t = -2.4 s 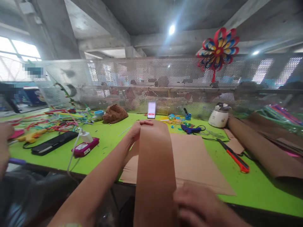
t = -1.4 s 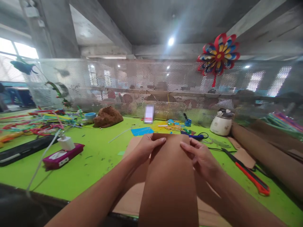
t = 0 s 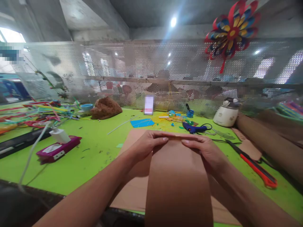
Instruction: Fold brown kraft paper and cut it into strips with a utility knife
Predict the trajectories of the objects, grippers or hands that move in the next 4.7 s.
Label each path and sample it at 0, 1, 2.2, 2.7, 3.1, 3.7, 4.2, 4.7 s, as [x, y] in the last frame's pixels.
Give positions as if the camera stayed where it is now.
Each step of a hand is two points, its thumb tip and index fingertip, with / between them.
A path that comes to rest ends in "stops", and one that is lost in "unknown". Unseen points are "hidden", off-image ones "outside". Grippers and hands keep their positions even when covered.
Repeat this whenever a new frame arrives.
long brown kraft paper strip: [178, 183] [178, 186] [185, 176] [186, 177] [187, 178] [183, 174] [178, 171] [178, 170]
left hand: [170, 141]/[176, 136] [174, 149]/[167, 158] [176, 146]/[167, 154] [175, 151]/[168, 157] [174, 153]/[167, 159] [170, 144]/[171, 140] [162, 136]/[166, 133] [158, 136]/[163, 140]
right hand: [183, 144]/[178, 136] [179, 149]/[177, 150] [188, 142]/[189, 144] [187, 134]/[184, 145] [185, 146]/[192, 156] [190, 136]/[194, 144] [194, 136]/[196, 143] [192, 138]/[197, 148]

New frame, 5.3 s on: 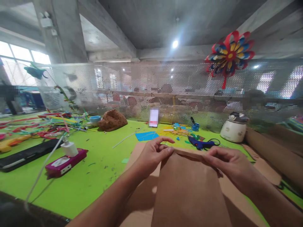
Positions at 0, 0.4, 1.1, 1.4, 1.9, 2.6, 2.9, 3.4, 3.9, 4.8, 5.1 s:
long brown kraft paper strip: [189, 190] [187, 189] [188, 192] [186, 190] [187, 195] [188, 207] [187, 207] [186, 209] [186, 210] [184, 203] [184, 199]
left hand: [177, 149]/[174, 146] [176, 146]/[168, 151] [176, 147]/[169, 151] [176, 146]/[169, 150] [184, 156]/[177, 159] [186, 156]/[180, 158] [190, 165]/[185, 168] [188, 165]/[184, 170] [188, 167]/[185, 171] [182, 156]/[177, 162] [177, 153]/[174, 159]
right hand: [203, 158]/[209, 169] [204, 157]/[208, 167] [202, 157]/[207, 166] [201, 158]/[205, 167] [197, 167]/[195, 174] [196, 165]/[199, 176] [192, 168]/[196, 177] [192, 170]/[194, 179] [190, 169]/[190, 178] [192, 162]/[195, 168] [194, 159]/[198, 167]

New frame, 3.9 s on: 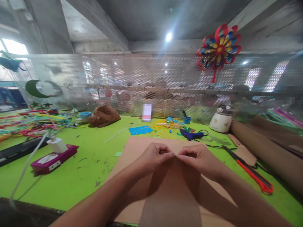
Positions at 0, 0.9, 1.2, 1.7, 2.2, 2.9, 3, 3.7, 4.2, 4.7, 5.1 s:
long brown kraft paper strip: [173, 192] [172, 186] [172, 183] [175, 183] [173, 193] [179, 194] [179, 194] [181, 195] [177, 193] stops
left hand: [177, 155]/[174, 160] [171, 146]/[167, 151] [166, 144]/[164, 149] [163, 145]/[156, 153] [166, 155]/[167, 159] [171, 159]/[169, 162] [170, 158]/[167, 162] [171, 160]/[172, 163] [169, 156]/[167, 159] [169, 156]/[167, 160] [165, 155]/[161, 160]
right hand: [178, 157]/[178, 165] [180, 150]/[183, 156] [182, 148]/[185, 155] [182, 149]/[188, 156] [177, 156]/[181, 162] [176, 158]/[178, 164] [176, 157]/[179, 163] [175, 159]/[176, 165] [178, 155]/[180, 160] [179, 147]/[183, 161] [179, 149]/[189, 161]

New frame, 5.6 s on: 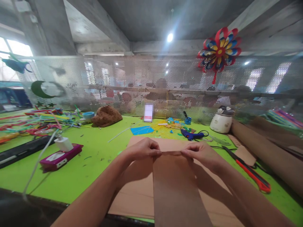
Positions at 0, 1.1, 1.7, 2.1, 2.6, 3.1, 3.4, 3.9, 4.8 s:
long brown kraft paper strip: [177, 190] [181, 194] [180, 193] [179, 193] [177, 193] [179, 193] [176, 188] [176, 185] [191, 189]
left hand: [161, 154]/[157, 158] [160, 159]/[156, 158] [159, 156]/[155, 157] [163, 156]/[156, 156] [162, 157]/[158, 155] [164, 156]/[159, 155] [166, 154]/[163, 153] [167, 151]/[165, 155] [163, 144]/[166, 146]
right hand: [181, 152]/[187, 160] [183, 155]/[188, 163] [184, 152]/[189, 161] [183, 152]/[189, 160] [180, 153]/[186, 160] [178, 153]/[185, 158] [179, 150]/[182, 155] [179, 147]/[182, 154] [183, 150]/[180, 152]

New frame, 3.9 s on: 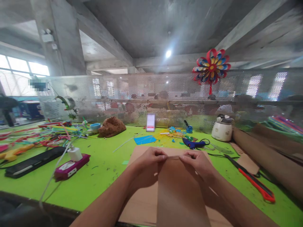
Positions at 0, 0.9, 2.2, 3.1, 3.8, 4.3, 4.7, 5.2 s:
long brown kraft paper strip: [179, 192] [194, 197] [183, 226] outside outside outside [184, 225] outside
left hand: [169, 159]/[168, 163] [166, 152]/[169, 154] [167, 171]/[169, 172] [165, 171]/[165, 173] [167, 169]/[166, 172] [166, 166]/[167, 168] [176, 168]/[166, 175] [176, 175]/[171, 180]
right hand: [181, 155]/[184, 162] [184, 157]/[182, 159] [181, 173]/[181, 175] [187, 175]/[188, 178] [187, 175]/[190, 177] [190, 179]/[189, 181] [190, 178]/[189, 182] [183, 174]/[182, 173]

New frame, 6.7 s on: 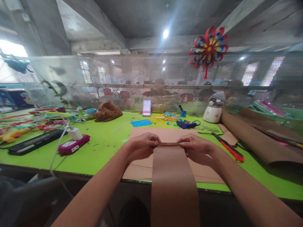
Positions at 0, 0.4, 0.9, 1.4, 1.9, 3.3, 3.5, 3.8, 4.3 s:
long brown kraft paper strip: [174, 183] [172, 185] [172, 186] [177, 188] [176, 187] hidden [199, 177] [193, 183] [192, 186]
left hand: [160, 146]/[160, 147] [166, 148]/[166, 149] [161, 147]/[161, 147] [165, 147]/[164, 147] [163, 147]/[163, 147] [170, 144]/[173, 142] [166, 135]/[168, 139] [168, 139]/[168, 142] [161, 146]/[162, 145]
right hand: [178, 145]/[178, 149] [169, 149]/[170, 151] [175, 148]/[177, 150] [169, 148]/[169, 148] [175, 147]/[175, 150] unknown

